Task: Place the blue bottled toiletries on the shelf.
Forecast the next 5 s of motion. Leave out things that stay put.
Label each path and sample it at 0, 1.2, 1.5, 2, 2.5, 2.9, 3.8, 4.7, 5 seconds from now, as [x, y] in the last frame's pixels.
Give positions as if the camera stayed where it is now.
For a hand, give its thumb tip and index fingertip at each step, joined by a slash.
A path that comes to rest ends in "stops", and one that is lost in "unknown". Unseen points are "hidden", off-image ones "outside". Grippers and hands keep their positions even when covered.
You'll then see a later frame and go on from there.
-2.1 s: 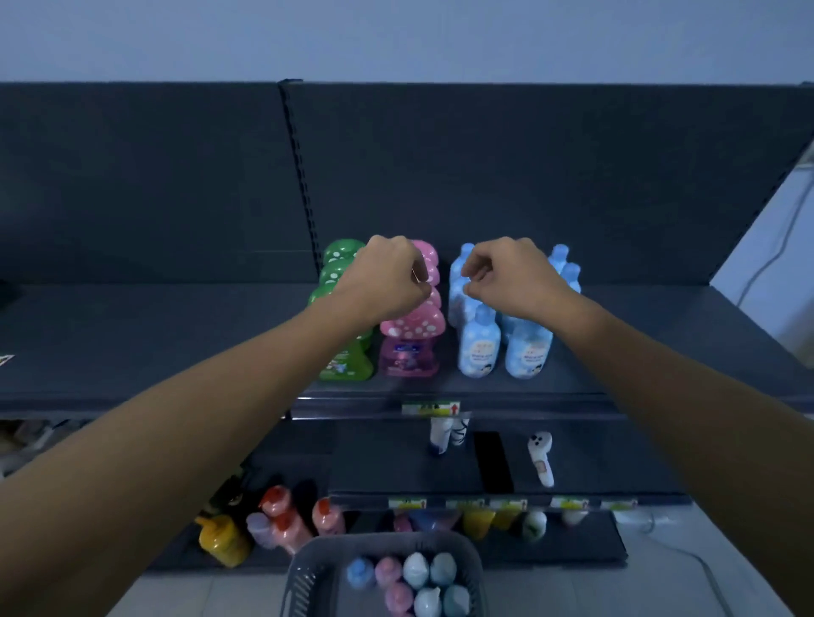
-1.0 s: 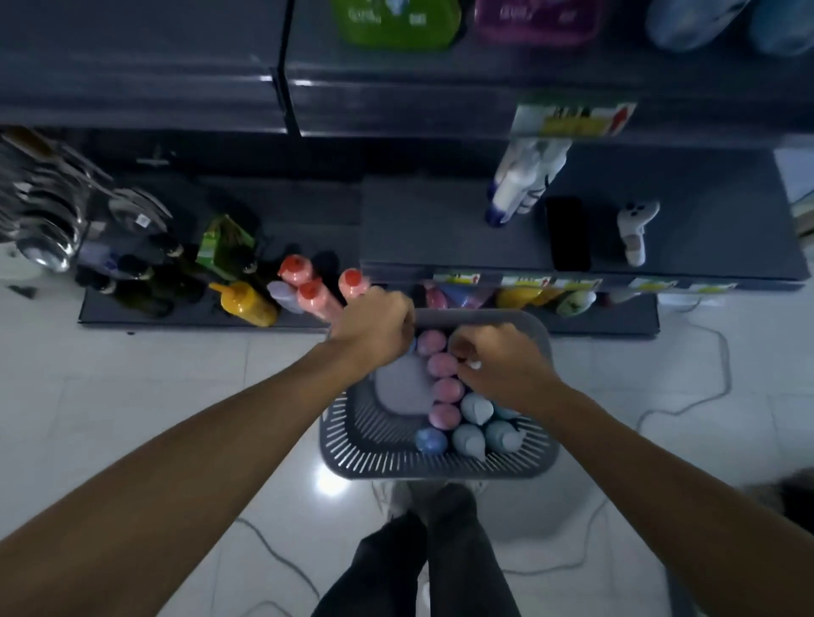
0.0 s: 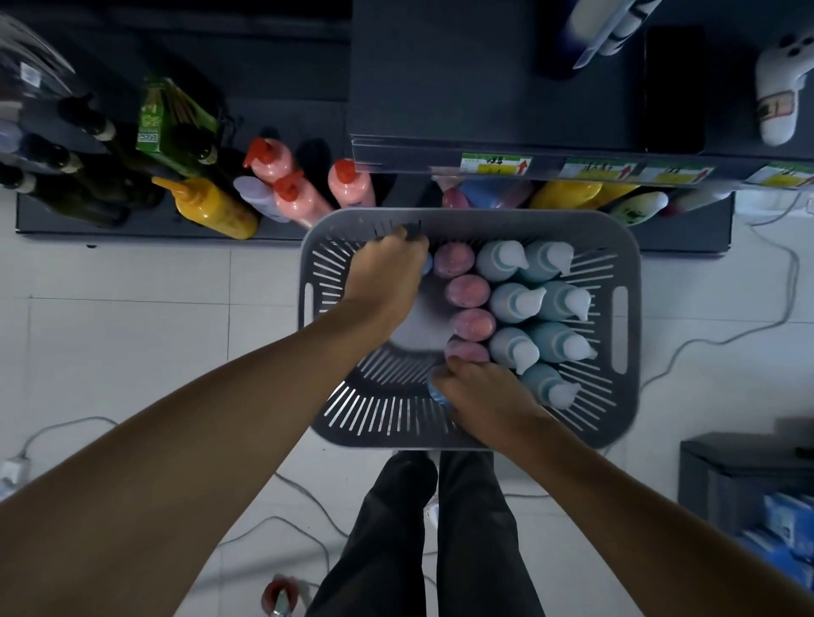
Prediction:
small blue bottle: [425, 263] [468, 268] hidden hidden hidden hidden hidden hidden hidden
small blue bottle: [438, 388] [642, 351] hidden hidden hidden hidden hidden hidden hidden
left hand: [406, 262]/[410, 251] [492, 149]/[531, 87] unknown
right hand: [453, 391]/[438, 375] [725, 324]/[663, 259] unknown

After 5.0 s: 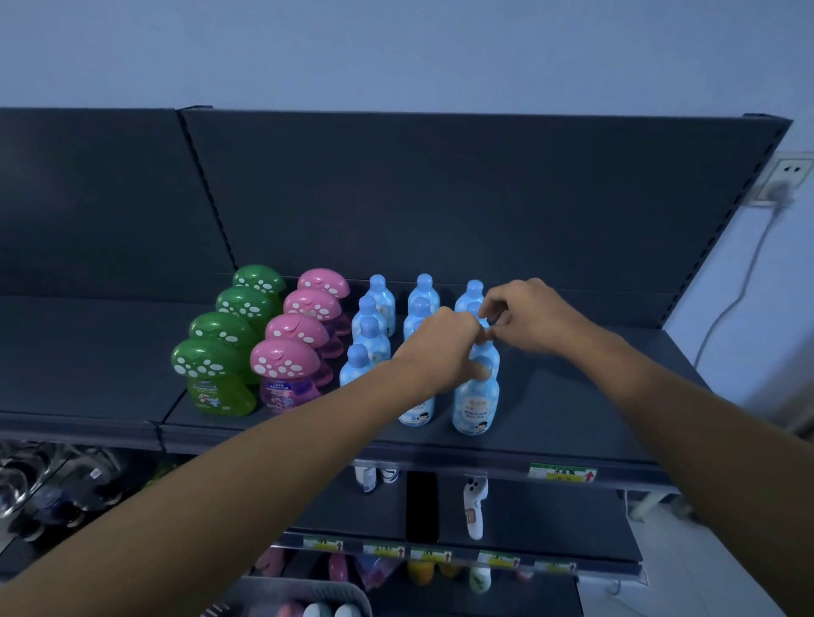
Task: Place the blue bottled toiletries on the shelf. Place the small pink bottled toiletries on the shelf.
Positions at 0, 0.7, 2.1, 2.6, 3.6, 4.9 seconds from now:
small pink bottle: [290, 611] [290, 611] [290, 611] [295, 616] [266, 594] [275, 516]
small pink bottle: outside outside outside outside outside [340, 541]
left hand: [486, 370]/[480, 350] [304, 378]/[304, 371] [255, 616]/[266, 609] [281, 612]/[287, 607] [246, 587]/[254, 586] [281, 485]/[290, 471]
right hand: [486, 333]/[482, 321] [348, 358]/[347, 353] outside outside outside [337, 529]/[347, 509]

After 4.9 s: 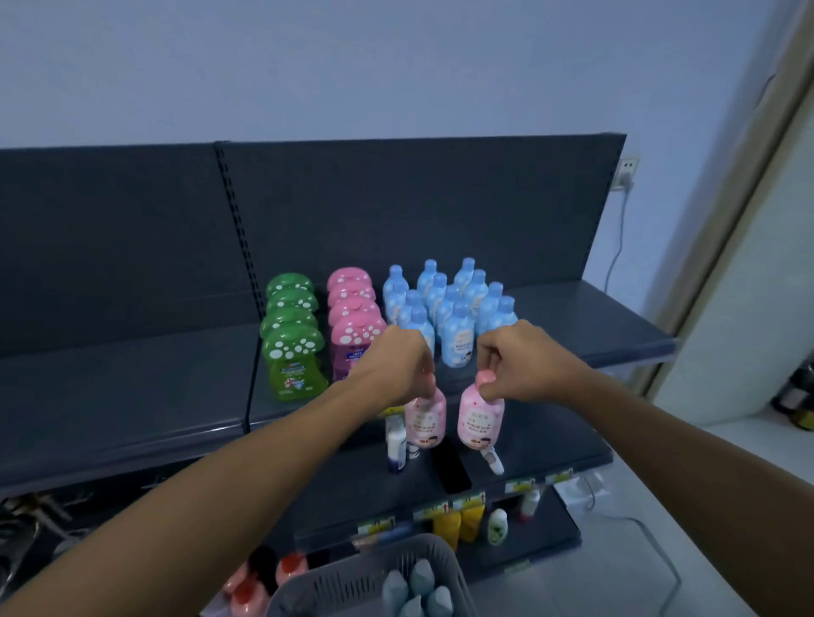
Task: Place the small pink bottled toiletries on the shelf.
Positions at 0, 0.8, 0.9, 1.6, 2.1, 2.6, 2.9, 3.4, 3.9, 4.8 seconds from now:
small pink bottle: [425, 416] [521, 349] [533, 336] [538, 292] [531, 283] [518, 283] [515, 288] [518, 286] [512, 282] [512, 282]
small pink bottle: [480, 413] [555, 323] [562, 309] [538, 272] [531, 268] [510, 266] [510, 269] [511, 267] [498, 271] [498, 271]
left hand: [432, 384]/[431, 377] [524, 318]/[521, 312] [536, 306]/[532, 302] [542, 272]/[534, 264] [532, 265]/[528, 259] [519, 265]/[515, 261] [515, 266]/[512, 264] [519, 263]/[516, 265] [493, 246]/[488, 248] [366, 400]/[362, 394]
right hand: [489, 391]/[491, 376] [561, 306]/[561, 289] [565, 292]/[566, 278] [535, 262]/[535, 255] [526, 257]/[527, 251] [504, 258]/[508, 252] [504, 258]/[507, 253] [506, 261]/[506, 254] [505, 248]/[500, 243] [425, 406]/[419, 398]

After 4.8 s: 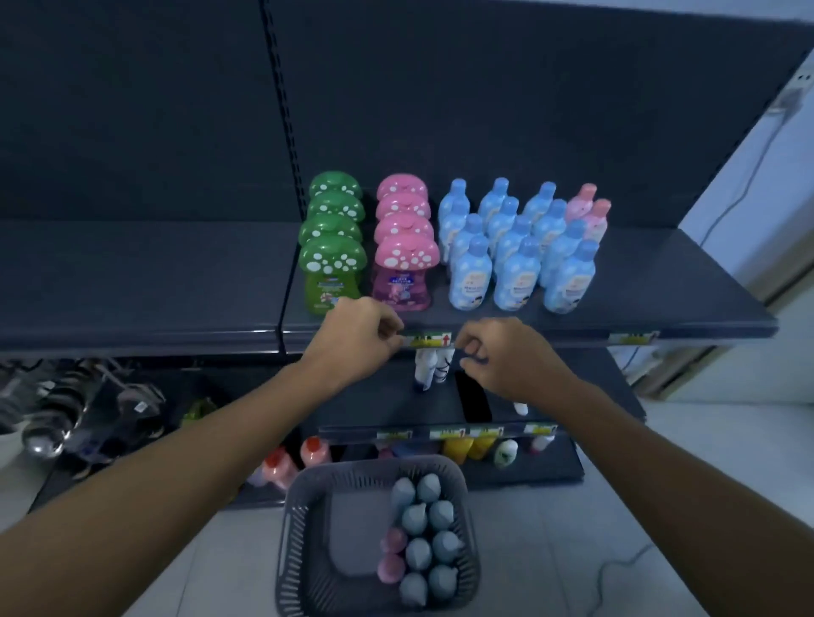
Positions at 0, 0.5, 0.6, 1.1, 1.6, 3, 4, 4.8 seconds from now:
small pink bottle: [393, 541] [393, 541] [393, 541] [394, 534] [395, 536] [376, 474] [472, 360] [642, 312]
small pink bottle: [390, 567] [390, 567] [390, 567] [385, 569] [382, 568] [416, 475] [543, 359] [682, 289]
left hand: [403, 339]/[400, 331] [380, 482]/[383, 476] [381, 503]/[384, 499] [395, 536]/[396, 525] [397, 535]/[398, 530] [386, 458]/[382, 442] [497, 335]/[489, 311] [652, 287]/[640, 269]
right hand: [467, 358]/[461, 347] [409, 509]/[407, 501] [404, 530]/[403, 524] [400, 589]/[386, 574] [408, 587]/[395, 572] [425, 462]/[428, 455] [561, 334]/[566, 314] [683, 272]/[688, 254]

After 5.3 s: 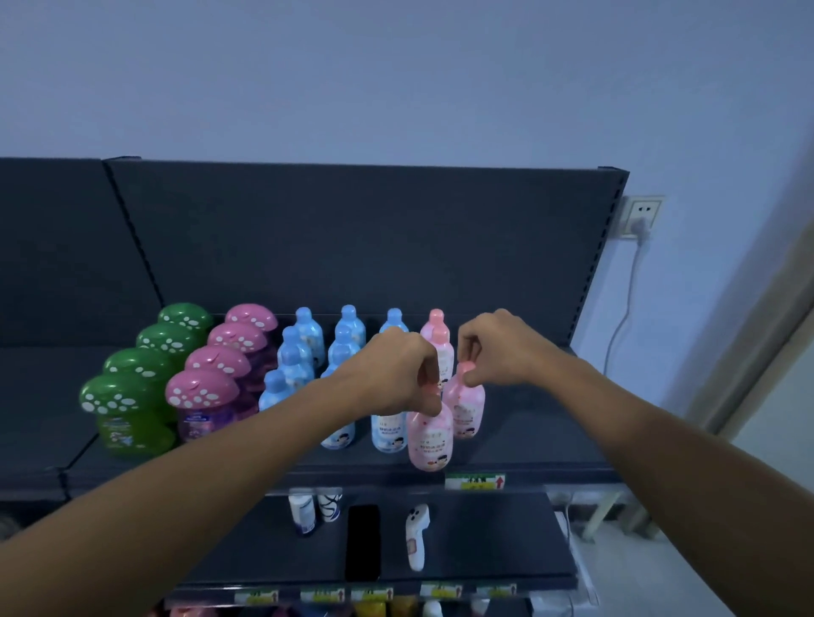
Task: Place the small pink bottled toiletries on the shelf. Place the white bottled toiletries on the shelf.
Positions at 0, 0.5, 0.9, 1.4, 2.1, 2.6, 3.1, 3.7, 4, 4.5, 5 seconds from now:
small pink bottle: [430, 435] [437, 418] [449, 416] [448, 419] [448, 417] [448, 417] [454, 408] stops
small pink bottle: [466, 403] [461, 384] [462, 378] [460, 377] [458, 373] [457, 370] [448, 366] stops
left hand: [434, 401]/[430, 385] [448, 386]/[444, 372] [457, 381]/[449, 367] [456, 380]/[451, 370] [455, 368]/[450, 368] [452, 372]/[446, 375] [427, 342]/[415, 345] [248, 414]/[256, 412] [204, 498]/[213, 492] outside outside
right hand: [472, 379]/[467, 367] [465, 363]/[463, 352] [463, 358]/[461, 352] [458, 360]/[457, 353] [451, 355]/[452, 346] [451, 342]/[448, 338] [450, 332]/[450, 334] [322, 402]/[320, 401] [253, 494]/[259, 482] outside outside

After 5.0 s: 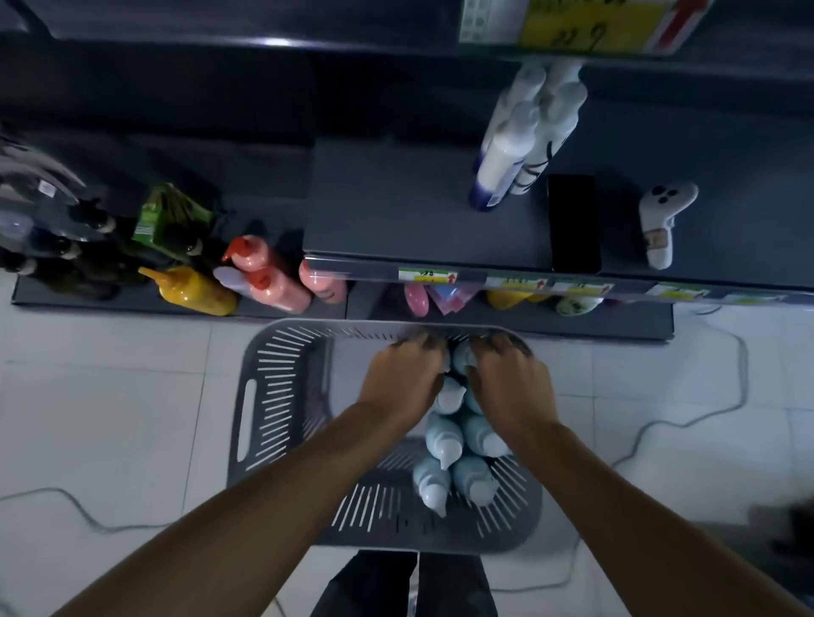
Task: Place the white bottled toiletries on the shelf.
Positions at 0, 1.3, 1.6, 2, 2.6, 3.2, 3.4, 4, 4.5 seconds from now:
white pump bottle: [441, 357] [434, 379] [414, 413] [577, 470] hidden hidden hidden hidden hidden
white pump bottle: [464, 356] [488, 381] [563, 408] outside hidden hidden hidden hidden hidden
left hand: [438, 369]/[438, 345] [415, 366]/[415, 331] [430, 378]/[442, 323] [726, 363]/[704, 150] unknown
right hand: [480, 370]/[479, 355] [508, 367]/[513, 348] [586, 369]/[592, 328] unknown

